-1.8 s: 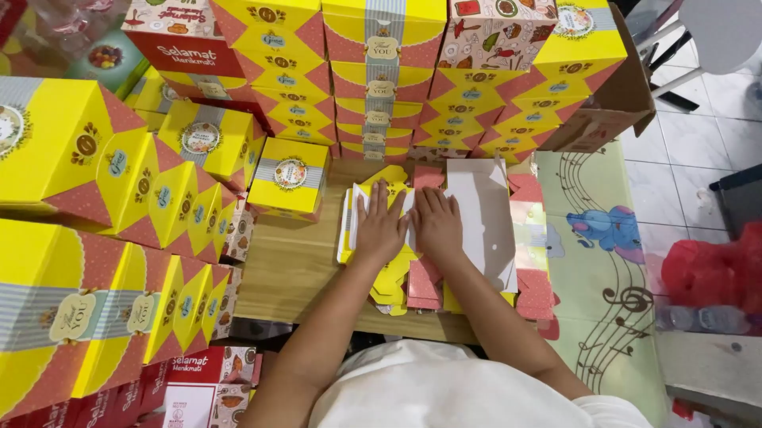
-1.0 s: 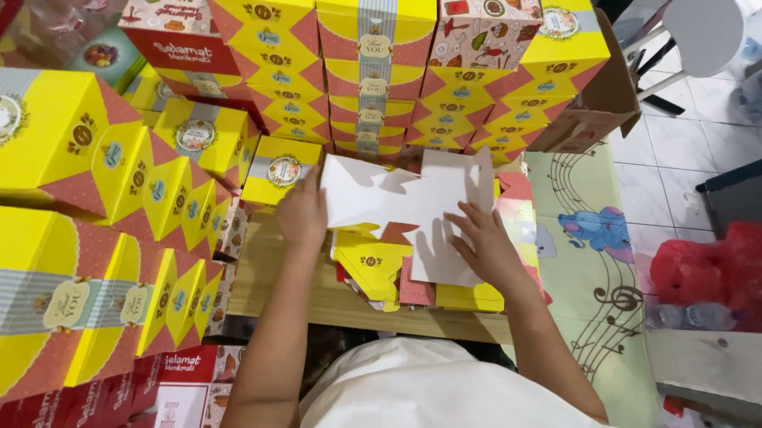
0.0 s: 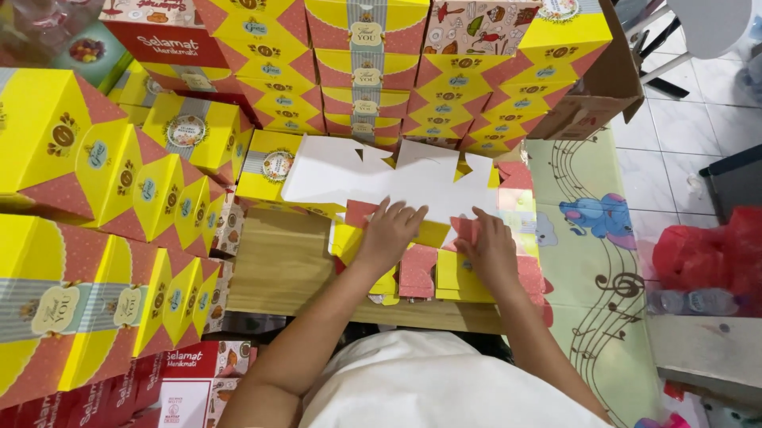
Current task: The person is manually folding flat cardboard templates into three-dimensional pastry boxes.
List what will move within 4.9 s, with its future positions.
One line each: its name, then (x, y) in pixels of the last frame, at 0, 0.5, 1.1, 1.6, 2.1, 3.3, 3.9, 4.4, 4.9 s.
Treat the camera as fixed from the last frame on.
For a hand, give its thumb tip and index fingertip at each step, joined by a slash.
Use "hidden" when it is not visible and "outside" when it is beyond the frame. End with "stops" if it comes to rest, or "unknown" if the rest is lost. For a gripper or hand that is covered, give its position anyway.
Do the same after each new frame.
left hand: (414, 228)/(424, 210) (468, 241)/(439, 200) (460, 241)/(438, 198) (457, 241)/(432, 195) (456, 244)/(430, 196) (413, 227)/(413, 223) (366, 250)/(380, 223) (404, 229)/(403, 229) (422, 237)/(426, 228)
right hand: (457, 240)/(475, 211) (475, 221)/(467, 193) (454, 213)/(456, 196) (447, 169)/(469, 142) (436, 217)/(435, 194) (444, 230)/(443, 226) (432, 230)/(428, 229) (426, 234)/(430, 238) (428, 237)/(427, 237)

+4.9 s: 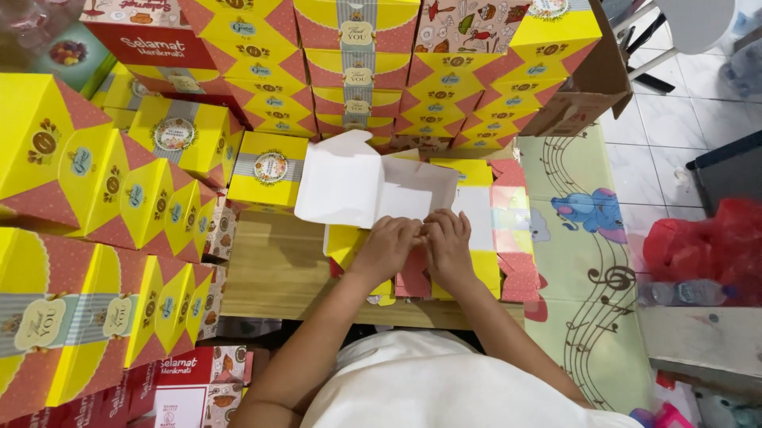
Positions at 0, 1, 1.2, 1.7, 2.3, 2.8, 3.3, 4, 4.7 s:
yellow and pink cardboard pastry box: (379, 190) (388, 205) (399, 202) (413, 201) (408, 204) (411, 203) (413, 203) (390, 214) (400, 224)
left hand: (416, 237)/(420, 227) (403, 280)/(393, 245) (383, 264)/(393, 254) (367, 240)/(381, 231) (338, 267)/(342, 261) (378, 241)/(380, 234) (400, 251)/(391, 228) (355, 175)/(330, 157) (356, 243)/(365, 198)
right hand: (422, 236)/(421, 237) (423, 257)/(414, 242) (416, 249)/(409, 246) (409, 232)/(408, 233) (396, 233)/(390, 232) (397, 237)/(389, 239) (395, 243)/(390, 232) (445, 190)/(454, 167) (442, 243)/(429, 210)

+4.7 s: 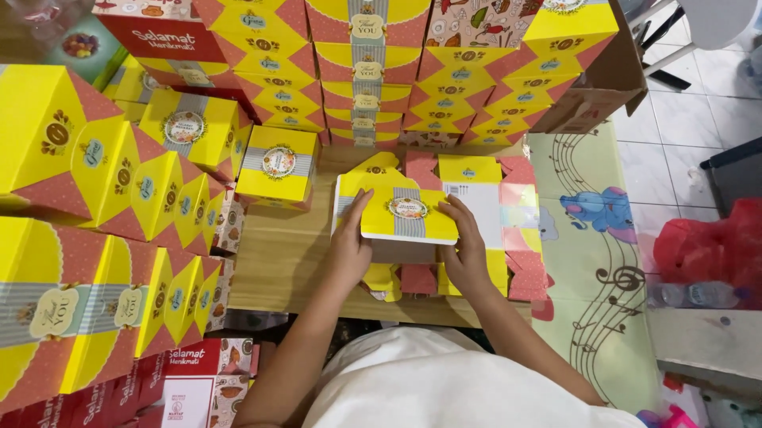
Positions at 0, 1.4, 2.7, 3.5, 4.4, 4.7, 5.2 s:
yellow and pink cardboard pastry box: (407, 219) (404, 219) (399, 196) (400, 193) (398, 195) (397, 186) (415, 180)
left hand: (363, 237)/(372, 192) (379, 249)/(371, 202) (371, 231)/(365, 211) (369, 229)/(373, 217) (352, 227)/(349, 175) (347, 199)/(352, 166) (369, 208)/(371, 178)
right hand: (450, 239)/(437, 205) (440, 244)/(435, 210) (437, 230)/(436, 213) (440, 224)/(435, 215) (437, 221)/(434, 209) (432, 223)/(428, 201) (400, 230)/(406, 220)

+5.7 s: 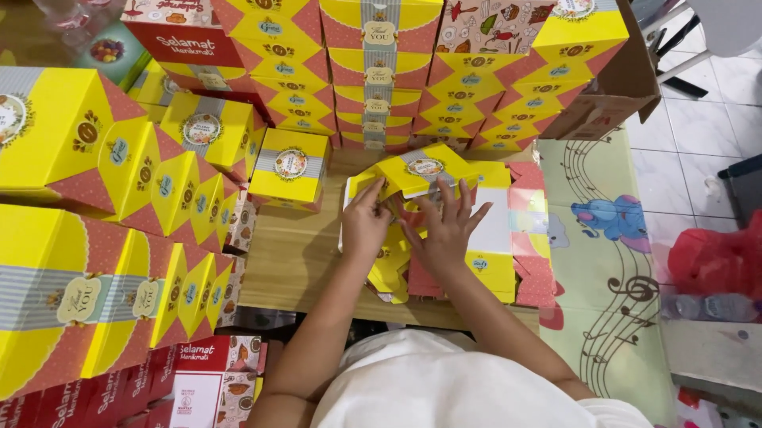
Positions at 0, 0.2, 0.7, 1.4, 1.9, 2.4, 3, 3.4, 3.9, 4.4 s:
left hand: (380, 207)/(381, 177) (378, 207)/(375, 171) (382, 207)/(376, 171) (387, 207)/(372, 166) (392, 207)/(381, 178) (397, 217)/(394, 202) (395, 221)/(397, 213) (396, 221)/(396, 213) (396, 223)/(394, 216) (388, 219)/(388, 216)
right hand: (404, 215)/(415, 200) (401, 216)/(412, 209) (407, 217)/(405, 211) (410, 217)/(406, 212) (408, 229)/(403, 230) (450, 208)/(449, 195) (453, 207)/(452, 199) (455, 206)/(454, 198) stops

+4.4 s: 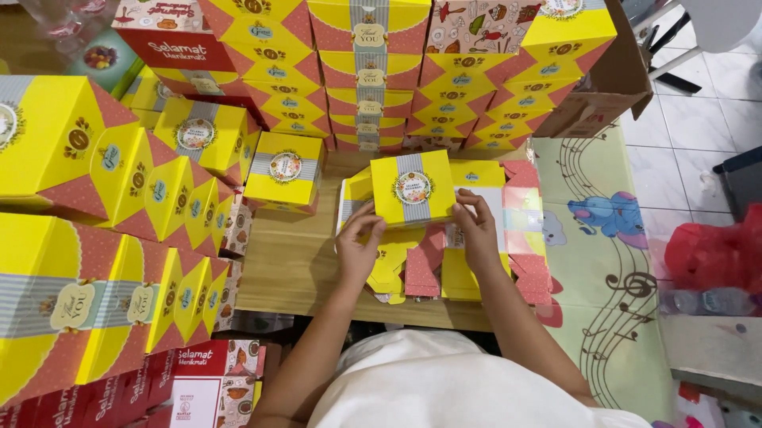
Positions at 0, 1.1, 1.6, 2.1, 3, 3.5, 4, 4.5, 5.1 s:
yellow and pink cardboard pastry box: (413, 189) outside outside outside (146, 15) stops
flat yellow and pink box template: (441, 232) (441, 232) (441, 232) (441, 232) (441, 232) (436, 225) (440, 228) (454, 216) (430, 219)
left hand: (383, 222)/(383, 219) outside outside/(76, 3) outside (382, 248)/(349, 214) (387, 250)/(342, 210) (386, 251)/(341, 212) (363, 226)/(332, 202) (311, 226)/(322, 208)
right hand: (453, 204)/(450, 199) (394, 239)/(391, 223) (393, 240)/(390, 226) (393, 239)/(391, 226) (498, 227)/(524, 211) (505, 222)/(531, 213) (529, 214)/(543, 206) (572, 207)/(573, 208) (565, 215)/(554, 210)

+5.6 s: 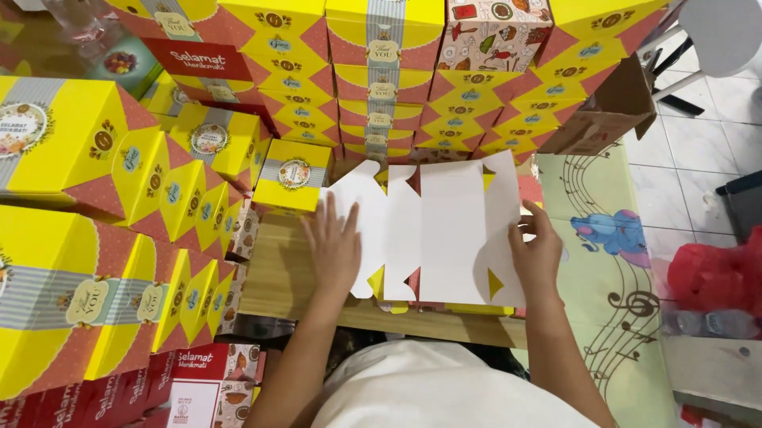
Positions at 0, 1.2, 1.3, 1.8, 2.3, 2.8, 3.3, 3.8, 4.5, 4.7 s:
flat yellow and pink box template: (426, 232) (413, 234) (409, 230) (391, 235) (391, 235) (399, 234) (398, 233) (397, 231) (428, 233) (428, 234)
left hand: (358, 232)/(359, 207) (456, 230)/(439, 213) (435, 222)/(428, 211) (387, 253)/(380, 229) (384, 250)/(378, 226) (382, 246)/(357, 215) (390, 201)/(372, 172) (382, 289)/(367, 255) (387, 307)/(386, 270) (393, 303)/(394, 269)
right hand: (516, 228)/(527, 203) (462, 221)/(453, 200) (439, 225)/(424, 202) (383, 226)/(384, 201) (388, 240)/(389, 212) (392, 271)/(390, 242) (393, 270)/(391, 241) (394, 276)/(373, 266) (499, 248)/(493, 231) (474, 253)/(467, 240)

